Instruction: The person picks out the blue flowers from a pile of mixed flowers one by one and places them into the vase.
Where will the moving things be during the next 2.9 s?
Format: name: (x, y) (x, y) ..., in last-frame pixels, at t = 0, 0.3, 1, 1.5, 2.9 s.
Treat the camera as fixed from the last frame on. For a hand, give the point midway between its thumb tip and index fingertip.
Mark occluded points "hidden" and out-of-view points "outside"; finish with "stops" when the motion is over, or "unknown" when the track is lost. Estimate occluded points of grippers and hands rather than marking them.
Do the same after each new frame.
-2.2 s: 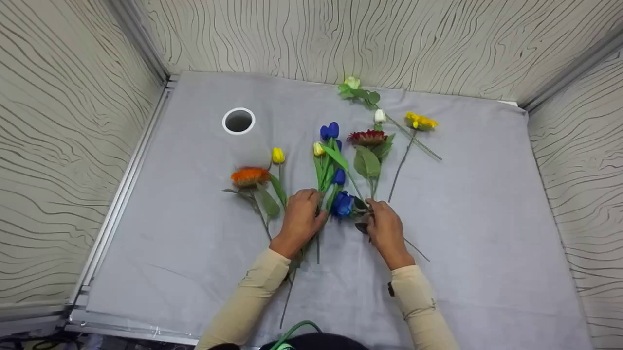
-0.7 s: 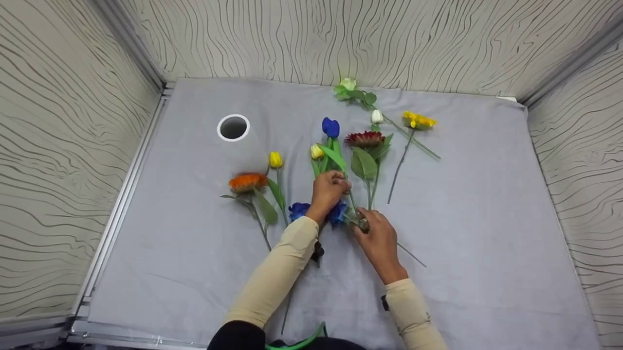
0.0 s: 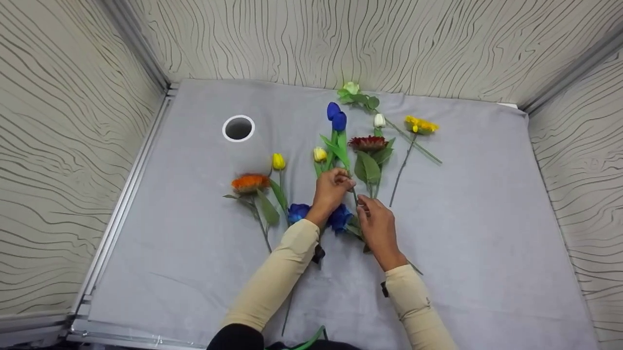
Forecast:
blue tulip: (341, 146) (348, 143) (356, 139) (363, 135) (356, 127)
blue tulip: (335, 148) (344, 147) (352, 146) (352, 145) (342, 145)
left hand: (361, 188) (365, 189) (368, 187) (369, 184) (350, 167)
right hand: (365, 209) (366, 209) (367, 209) (362, 208) (366, 132)

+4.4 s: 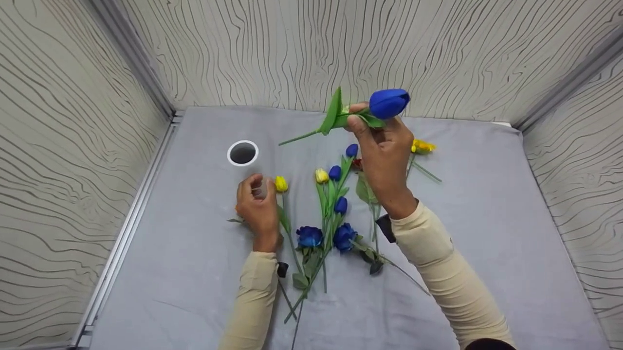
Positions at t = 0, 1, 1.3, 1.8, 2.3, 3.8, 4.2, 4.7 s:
blue tulip: (341, 119) (299, 125) (290, 127) (268, 132) (253, 141) (245, 147) (241, 152) (241, 152)
left hand: (273, 187) (254, 174) (252, 172) (252, 169) (253, 170) (252, 172) (251, 172) (256, 180)
right hand: (358, 123) (310, 129) (300, 132) (275, 137) (263, 148) (258, 158) (268, 167) (280, 174)

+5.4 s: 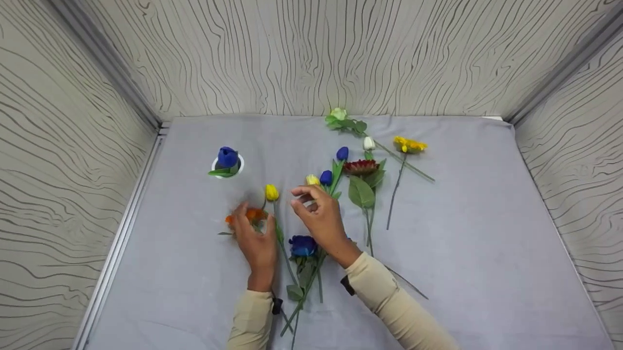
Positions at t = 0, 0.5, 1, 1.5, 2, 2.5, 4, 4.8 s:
blue rose: (303, 266) (303, 266) (303, 266) (306, 249) (306, 247) (307, 242) (306, 253) (306, 247)
left hand: (268, 217) (295, 234) (310, 248) (309, 251) (311, 250) (311, 246) (308, 277) (308, 274)
right hand: (298, 204) (323, 219) (337, 238) (326, 252) (321, 259) (321, 273) (312, 271) (312, 265)

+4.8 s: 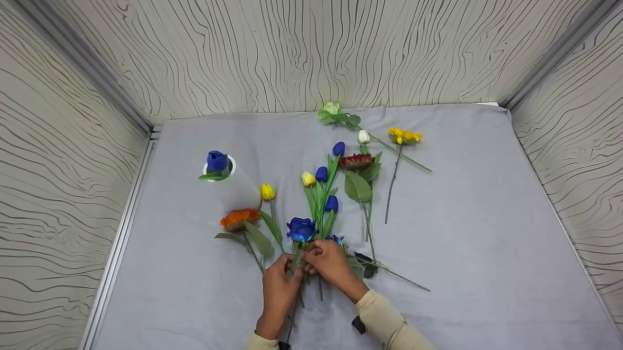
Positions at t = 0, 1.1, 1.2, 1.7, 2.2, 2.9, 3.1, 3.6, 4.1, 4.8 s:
blue rose: (300, 250) (303, 215) (303, 214) (302, 203) (295, 201) (292, 205) (292, 207) (300, 205) (304, 201) (314, 193)
blue tulip: (327, 223) (327, 223) (327, 223) (327, 223) (327, 223) (327, 223) (327, 223) (299, 166) (283, 182) (277, 218)
left hand: (307, 273) (312, 237) (312, 235) (309, 227) (311, 227) (304, 227) (303, 224) (300, 221) (306, 219) (313, 222)
right hand: (310, 264) (314, 230) (314, 228) (317, 220) (308, 216) (310, 222) (306, 222) (308, 218) (316, 216) (326, 208)

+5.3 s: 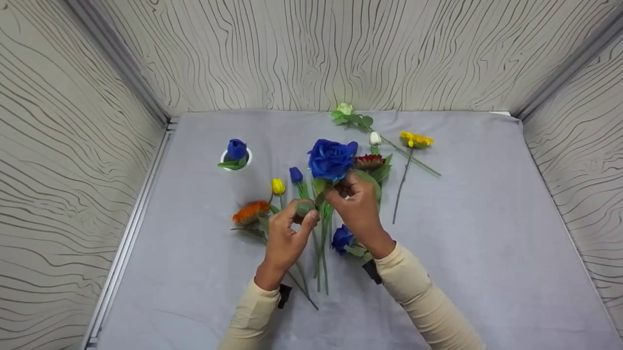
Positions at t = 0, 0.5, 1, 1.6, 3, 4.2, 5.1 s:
blue rose: (325, 183) (325, 171) (325, 137) (307, 122) (264, 129) (234, 132) (230, 138)
left hand: (323, 220) (313, 213) (278, 201) (262, 197) (245, 170) stops
right hand: (335, 197) (334, 179) (341, 155) (322, 137) (273, 140) (255, 149) (253, 156)

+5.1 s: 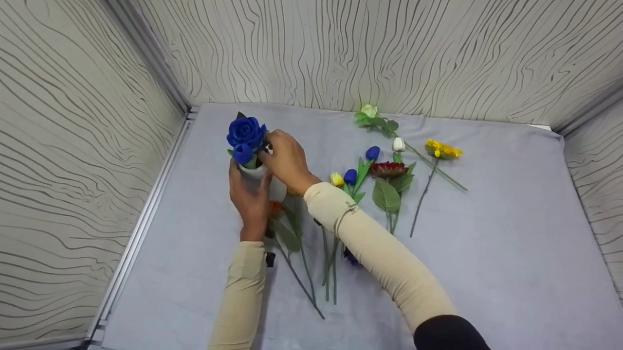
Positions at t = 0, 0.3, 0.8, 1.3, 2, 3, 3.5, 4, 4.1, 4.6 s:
blue rose: (350, 256) (350, 256) (350, 256) (350, 256) (350, 256) (350, 256) (399, 265) (390, 257) (389, 255) (408, 247)
left hand: (261, 171) (261, 170) (262, 173) (260, 190) (314, 227) (356, 253) (358, 255) (362, 257) (362, 256) (369, 250)
right hand: (269, 157) (268, 157) (275, 158) (289, 166) (335, 191) (395, 255) (386, 270) (381, 272) (381, 271) (396, 264)

